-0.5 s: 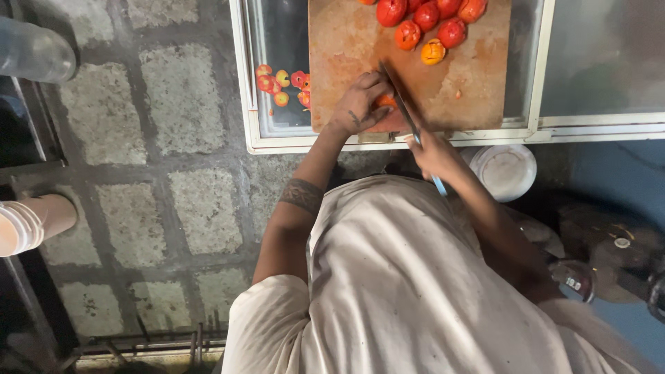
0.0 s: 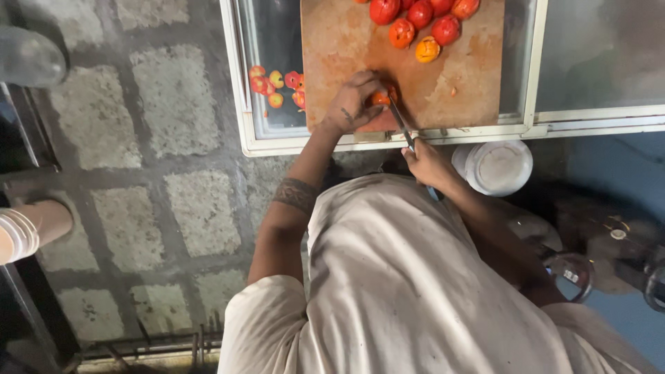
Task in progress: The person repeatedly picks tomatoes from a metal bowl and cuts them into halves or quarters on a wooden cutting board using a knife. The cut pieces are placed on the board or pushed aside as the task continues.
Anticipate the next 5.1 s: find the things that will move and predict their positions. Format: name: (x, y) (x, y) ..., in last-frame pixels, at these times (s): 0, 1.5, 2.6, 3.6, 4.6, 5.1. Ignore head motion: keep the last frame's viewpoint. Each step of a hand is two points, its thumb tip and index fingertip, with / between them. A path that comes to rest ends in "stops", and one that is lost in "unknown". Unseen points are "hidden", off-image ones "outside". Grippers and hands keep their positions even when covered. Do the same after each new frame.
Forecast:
knife with light blue handle: (407, 136) (398, 102) (426, 108) (417, 117) (426, 112) (451, 123)
red-orange tomato: (383, 97) (390, 92) (395, 93) (396, 105) (401, 105) (398, 100)
left hand: (382, 109)/(385, 90) (385, 106)/(386, 91) (391, 111)/(383, 78) (397, 121)/(402, 88) (405, 122)/(408, 93) (408, 113)/(395, 83)
right hand: (403, 146)/(408, 146) (394, 121)/(403, 126) (421, 128)/(429, 136) (411, 134)/(420, 138) (419, 128)/(427, 138) (441, 142)/(443, 148)

